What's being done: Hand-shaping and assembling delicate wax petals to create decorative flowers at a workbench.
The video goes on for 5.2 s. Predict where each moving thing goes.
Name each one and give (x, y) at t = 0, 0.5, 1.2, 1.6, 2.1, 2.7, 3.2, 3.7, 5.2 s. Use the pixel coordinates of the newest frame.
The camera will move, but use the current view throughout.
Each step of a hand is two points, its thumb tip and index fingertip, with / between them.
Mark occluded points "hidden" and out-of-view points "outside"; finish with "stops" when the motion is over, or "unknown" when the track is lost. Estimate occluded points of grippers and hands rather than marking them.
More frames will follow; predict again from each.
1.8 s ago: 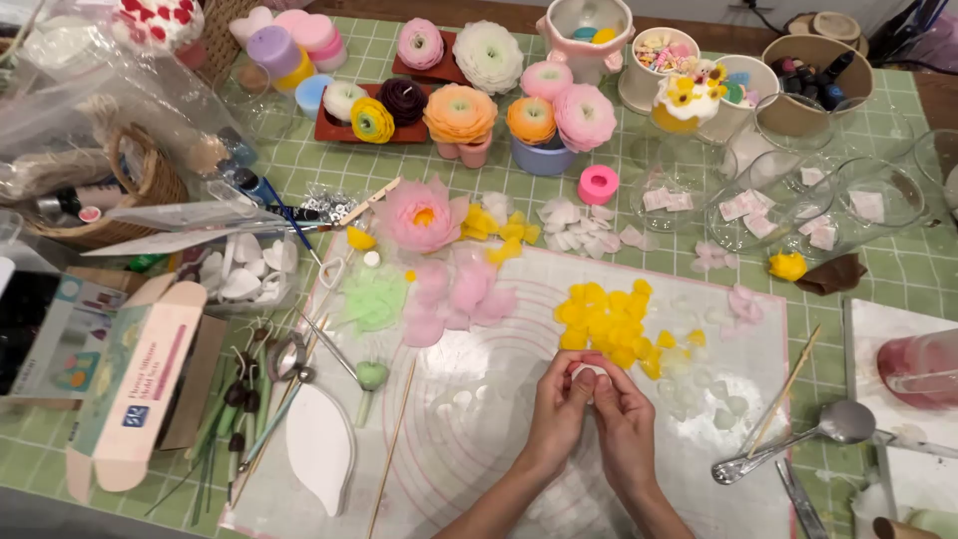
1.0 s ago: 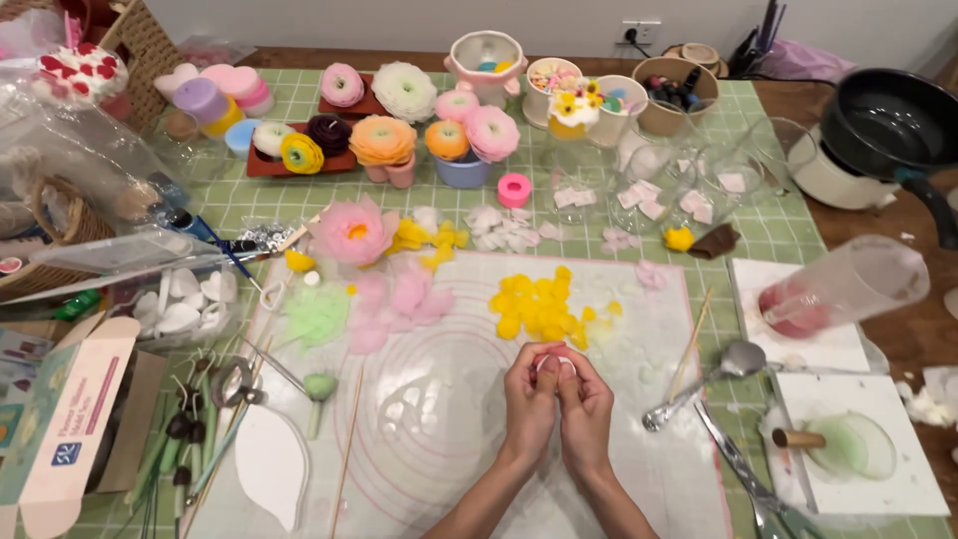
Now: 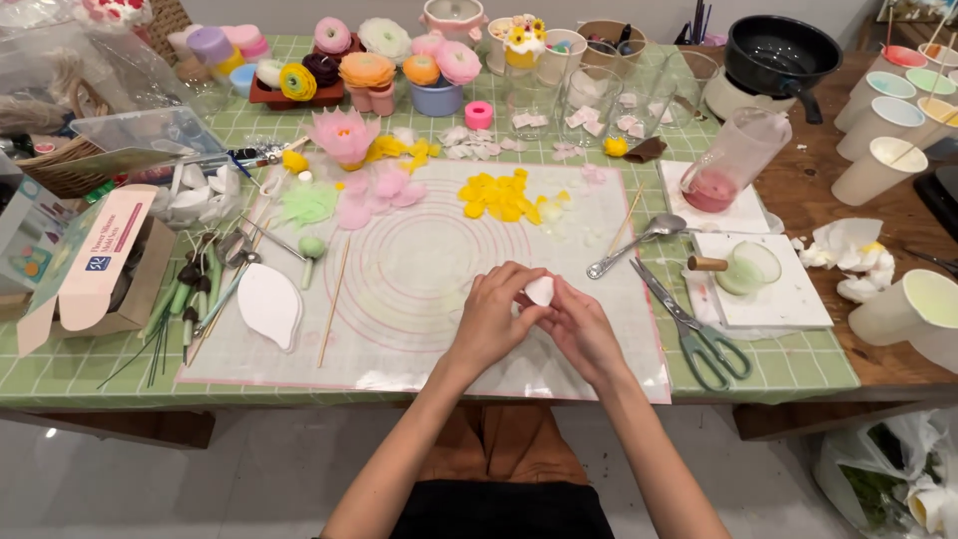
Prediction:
white petal mold, cupped bottom half: (545, 295) (580, 282) (590, 292) (617, 304) (606, 298) (428, 296) hidden hidden hidden
small metal petal cutter: hidden hidden (545, 313) (545, 313) (505, 285) (358, 300) (357, 301) (359, 296) (376, 299)
thin pale wax petal: hidden (579, 279) (561, 256) hidden hidden hidden hidden hidden hidden
left hand: (543, 312)/(542, 275) (546, 314)/(536, 278) (556, 258)/(556, 253) (561, 270)/(548, 262) (527, 288)/(523, 261) (362, 312)/(351, 282) (364, 308)/(352, 287) (361, 301)/(351, 287) (369, 315)/(357, 289)
right hand: (563, 282)/(534, 279) (600, 279)/(576, 264) (603, 289)/(588, 280) (636, 301)/(619, 290) (626, 293)/(609, 277) (401, 301)/(392, 289) (369, 297)/(361, 288) (367, 294)/(366, 295) (397, 300)/(374, 302)

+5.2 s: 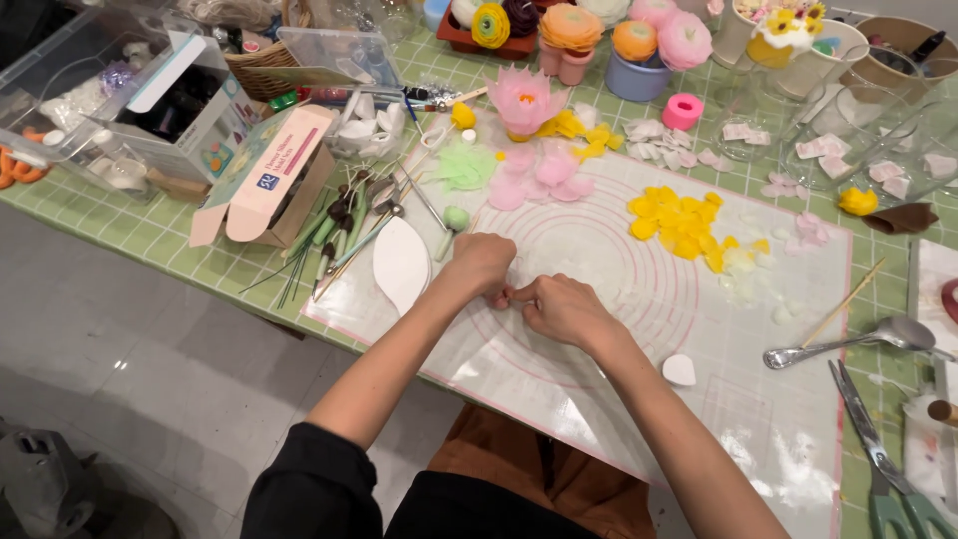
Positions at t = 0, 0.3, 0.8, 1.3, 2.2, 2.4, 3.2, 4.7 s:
right hand: (534, 310)/(508, 301) (527, 309)/(513, 307) (510, 316)/(512, 286) (506, 318)/(516, 284) (503, 323)/(519, 293) (504, 321)/(518, 292) (511, 311)/(520, 288) (513, 300)/(516, 294)

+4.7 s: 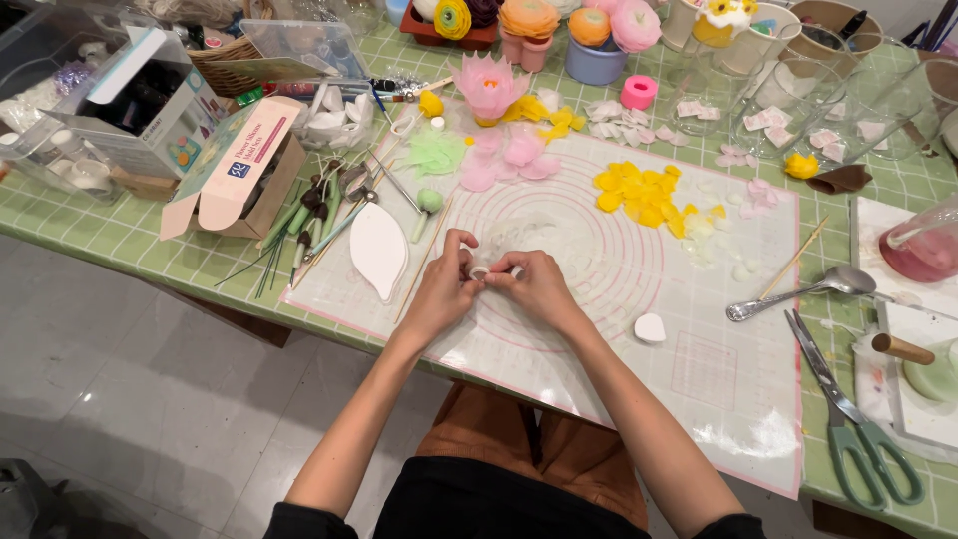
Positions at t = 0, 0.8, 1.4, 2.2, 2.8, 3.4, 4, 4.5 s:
left hand: (481, 282)/(471, 245) (481, 281)/(465, 254) (486, 288)/(478, 254) (472, 255)/(466, 263) (470, 250)/(463, 260) (481, 281)/(480, 271) (480, 271)/(474, 271) (475, 273)/(472, 272)

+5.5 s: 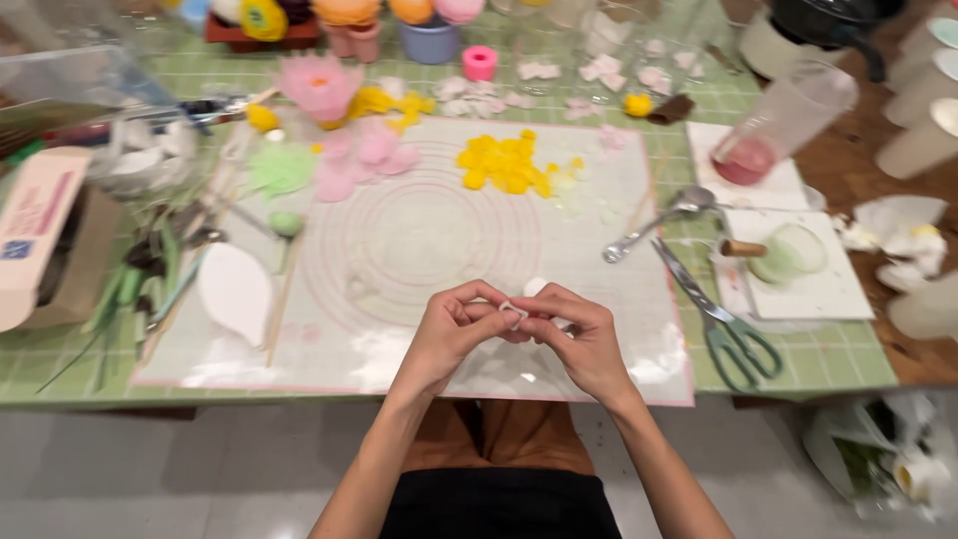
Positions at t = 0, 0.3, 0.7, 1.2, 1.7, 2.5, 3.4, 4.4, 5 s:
white petal mold, cupped bottom half: hidden hidden hidden (619, 343) (619, 340) (596, 347) (570, 329) stops
small metal petal cutter: (512, 313) (562, 339) (570, 341) (564, 332) (564, 326) hidden hidden hidden hidden
thin pale wax petal: (512, 314) (563, 340) (572, 341) (569, 334) (574, 325) (575, 307) (569, 325) stops
left hand: (510, 314)/(511, 313) (564, 337)/(565, 333) (571, 339)/(573, 335) (564, 330)/(565, 328) (559, 323)/(565, 307) (568, 311)/(567, 298) (566, 322)/(560, 317) (560, 327)/(559, 322) (548, 298)/(549, 289)
right hand: (524, 325)/(512, 301) (574, 345)/(566, 326) (580, 349)/(576, 325) (579, 335)/(569, 322) (586, 326)/(574, 328) (596, 315)/(580, 312) (590, 319)/(572, 309) (586, 324)/(566, 312) (594, 319)/(570, 309)

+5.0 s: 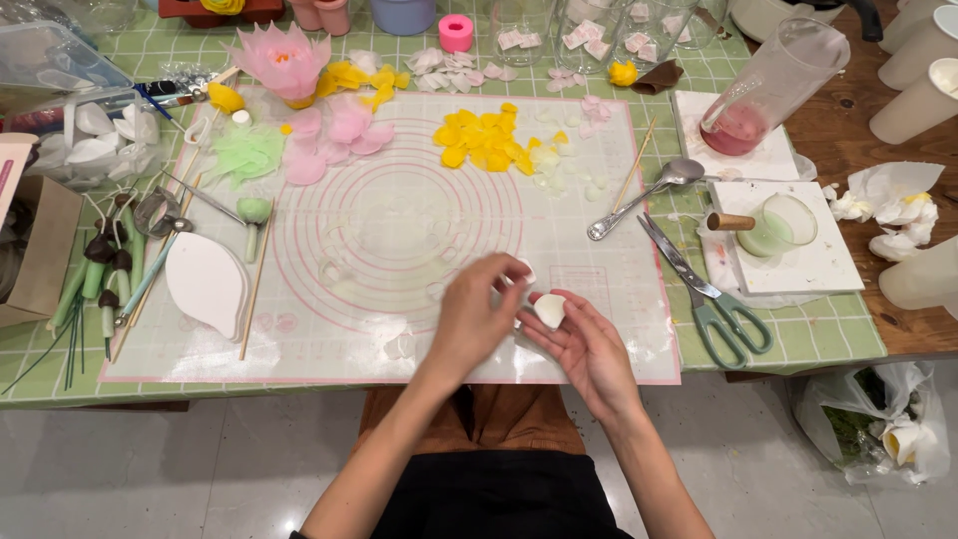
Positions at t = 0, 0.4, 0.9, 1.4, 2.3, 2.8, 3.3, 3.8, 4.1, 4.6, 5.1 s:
white petal mold, top half: (527, 274) (517, 271) (564, 303) (579, 300) (579, 313) (572, 305) (565, 289) (544, 284) stops
white petal mold, cupped bottom half: (549, 310) (568, 300) (571, 310) (580, 307) (582, 317) (576, 309) (572, 292) (587, 292) (599, 292) (612, 286) (631, 286)
thin pale wax petal: (549, 308) (568, 298) hidden hidden hidden hidden hidden (587, 289) (594, 290) (594, 233) hidden
left hand: (525, 285)/(525, 275) (520, 288)/(514, 259) (546, 316)/(575, 285) (589, 328)/(575, 265) (564, 297)/(581, 299) (583, 310)/(575, 289) (564, 278)/(559, 272) (548, 268)/(551, 260) (587, 290)/(585, 284) (597, 241)/(593, 234) (529, 307)/(519, 300)
right hand: (572, 304)/(549, 294) (594, 297)/(563, 283) (600, 288)/(564, 291) (584, 306)/(576, 283) (576, 315)/(573, 300) (598, 297)/(572, 286) (585, 289)/(562, 264) (608, 294)/(585, 274) (613, 295)/(597, 279) (626, 291)/(615, 275) (658, 286)/(634, 266)

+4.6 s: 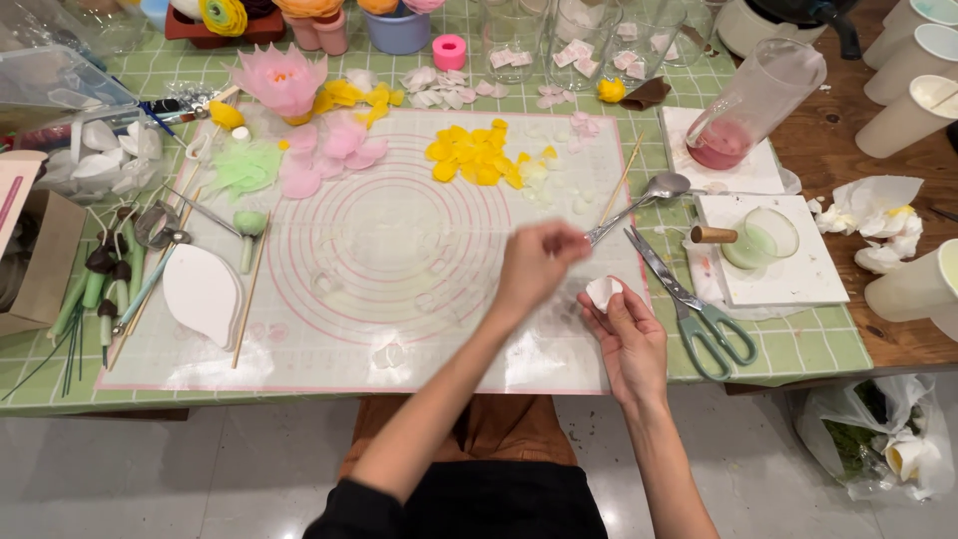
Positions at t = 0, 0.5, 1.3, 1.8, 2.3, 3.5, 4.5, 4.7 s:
white petal mold, cupped bottom half: (603, 292) (622, 293) hidden hidden hidden hidden (467, 276) (465, 276)
left hand: (588, 248)/(584, 241) (521, 312)/(511, 305) (366, 308)/(356, 282) (425, 287)/(419, 268) (424, 290)/(420, 271) (428, 291)/(418, 282) (434, 282)/(422, 267) (432, 280)/(421, 269)
right hand: (617, 297)/(607, 281) (648, 293)/(625, 272) (512, 301)/(505, 284) (448, 291)/(430, 274) (448, 290)/(429, 279) (443, 305)/(442, 298) (438, 287)/(427, 254) (432, 292)/(428, 264)

